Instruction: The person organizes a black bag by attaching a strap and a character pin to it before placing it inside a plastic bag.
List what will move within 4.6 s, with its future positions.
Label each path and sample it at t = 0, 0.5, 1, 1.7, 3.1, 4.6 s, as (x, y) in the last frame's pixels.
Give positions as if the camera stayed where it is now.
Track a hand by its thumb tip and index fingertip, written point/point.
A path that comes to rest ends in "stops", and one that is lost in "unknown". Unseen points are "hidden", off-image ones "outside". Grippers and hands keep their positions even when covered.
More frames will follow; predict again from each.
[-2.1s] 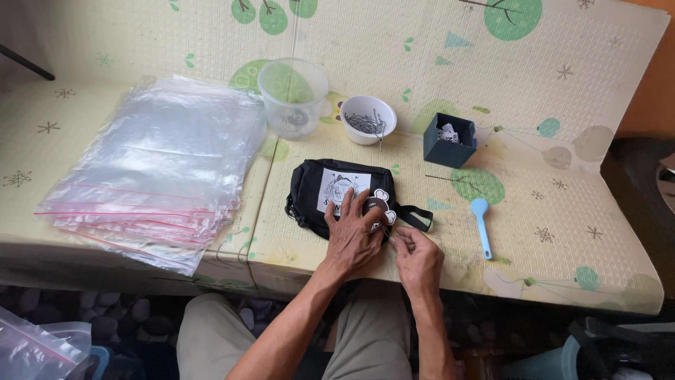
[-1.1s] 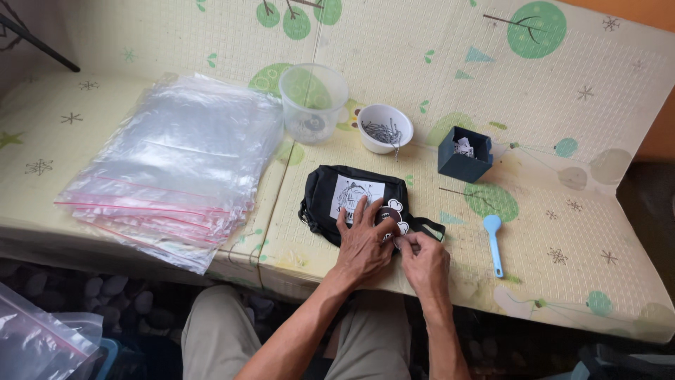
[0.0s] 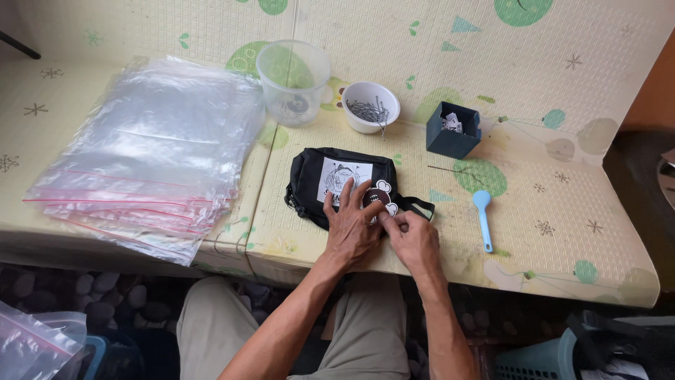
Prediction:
left hand: (382, 221)/(383, 217) (383, 221)/(384, 217) (382, 220)/(384, 217) (345, 201)/(339, 184) (297, 199)/(305, 175) (296, 199)/(298, 173)
right hand: (380, 215)/(389, 222) (391, 224)/(385, 227) (382, 226)/(380, 231) (373, 205)/(367, 203) (398, 227)/(407, 213) (329, 214)/(329, 201)

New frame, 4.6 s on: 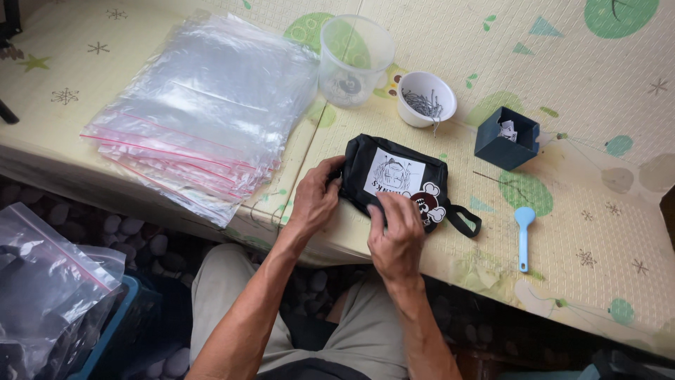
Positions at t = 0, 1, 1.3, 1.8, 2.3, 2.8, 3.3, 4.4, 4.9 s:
black pouch with white label: (393, 183) (393, 183) (394, 183) (391, 184) (392, 186) (392, 186) (400, 185) (441, 243) (465, 230)
skull and crossbones character pin: (424, 206) (424, 206) (424, 206) (424, 206) (424, 206) (424, 206) (426, 210) (451, 286) (480, 267)
clear plastic zip bag: (211, 108) (211, 108) (211, 108) (211, 108) (209, 104) (227, 112) (312, 164) (353, 178) (360, 184)
left hand: (338, 182)/(344, 156) (337, 185)/(340, 153) (336, 184)/(340, 152) (324, 165)/(326, 144) (223, 144)/(228, 140) (282, 152)/(286, 154) (309, 162)/(312, 164) (370, 198)/(372, 201) (396, 225)/(376, 202)
right hand: (373, 203)/(375, 190) (359, 180)/(349, 173) (358, 181)/(357, 171) (348, 204)/(350, 188) (427, 260)/(428, 256) (439, 242)/(449, 221) (441, 237)/(445, 224) (492, 274)/(495, 269) (520, 259)/(528, 260)

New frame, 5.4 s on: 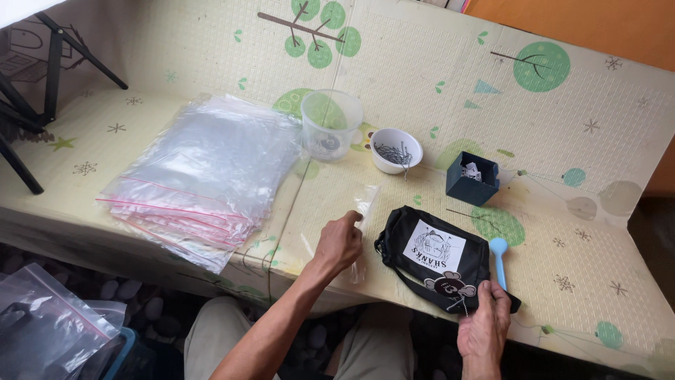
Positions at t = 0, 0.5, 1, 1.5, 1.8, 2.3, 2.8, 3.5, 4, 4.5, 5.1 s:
black pouch with white label: (435, 256) (434, 253) (439, 261) (443, 266) (427, 259) (412, 245) (375, 234) (344, 226) (354, 226) (350, 226) (334, 214)
skull and crossbones character pin: (449, 287) (449, 285) (455, 294) (483, 311) (462, 292) (432, 266) (383, 256) (375, 260) (369, 264) (359, 250) (357, 239)
clear plastic zip bag: (335, 227) (336, 224) (340, 223) (342, 224) (337, 223) (336, 218) (328, 219) (334, 223) (350, 224) (344, 224) (349, 222)
left hand: (351, 232)/(360, 217) (369, 239)/(358, 230) (379, 252)/(373, 211) (375, 255)/(392, 223) (372, 249)/(382, 215) (357, 248)/(370, 223) (350, 242)/(362, 210) (380, 254)/(385, 208) (414, 274)/(412, 240) (417, 251)/(410, 244) (360, 232)/(348, 203)
right hand: (487, 281)/(487, 278) (485, 281)/(487, 276) (482, 288)/(496, 270) (505, 291)/(498, 267) (480, 274)/(476, 255) (460, 251)/(469, 236) (392, 257)/(421, 230) (372, 254)/(393, 228) (392, 267)/(404, 245) (397, 258)/(404, 243) (396, 228)/(386, 220)

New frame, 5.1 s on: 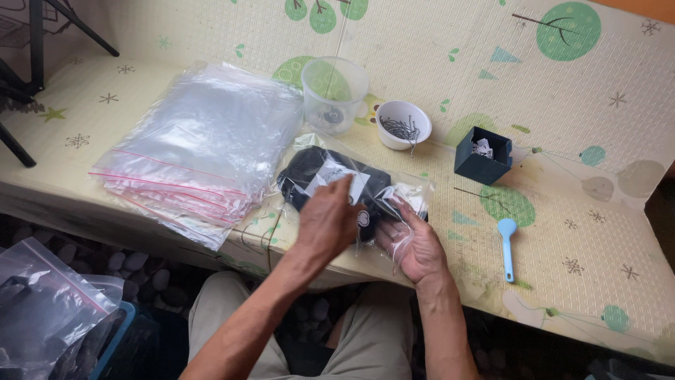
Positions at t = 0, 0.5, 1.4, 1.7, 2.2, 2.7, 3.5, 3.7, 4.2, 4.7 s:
black pouch with white label: (335, 190) (370, 209) (344, 194) stops
skull and crossbones character pin: (360, 217) (389, 232) (368, 222) stops
clear plastic zip bag: (351, 199) (388, 218) (362, 207) stops
left hand: (362, 210)/(351, 179) (296, 211)/(281, 189) (339, 213)/(340, 190) (386, 235)/(391, 211) (385, 251)/(417, 234) (401, 270)/(429, 257) (417, 283)/(429, 271) (425, 286)/(428, 278) (443, 249)/(445, 239) (447, 181)/(450, 169)
right hand: (401, 206)/(391, 198) (467, 226)/(448, 214) (457, 213)/(476, 207) (440, 202)/(439, 202) (422, 216)/(434, 211) (451, 187)/(457, 182) (448, 186)/(453, 183) (451, 184)/(450, 181) (449, 190)/(457, 186) (452, 190)/(459, 180)

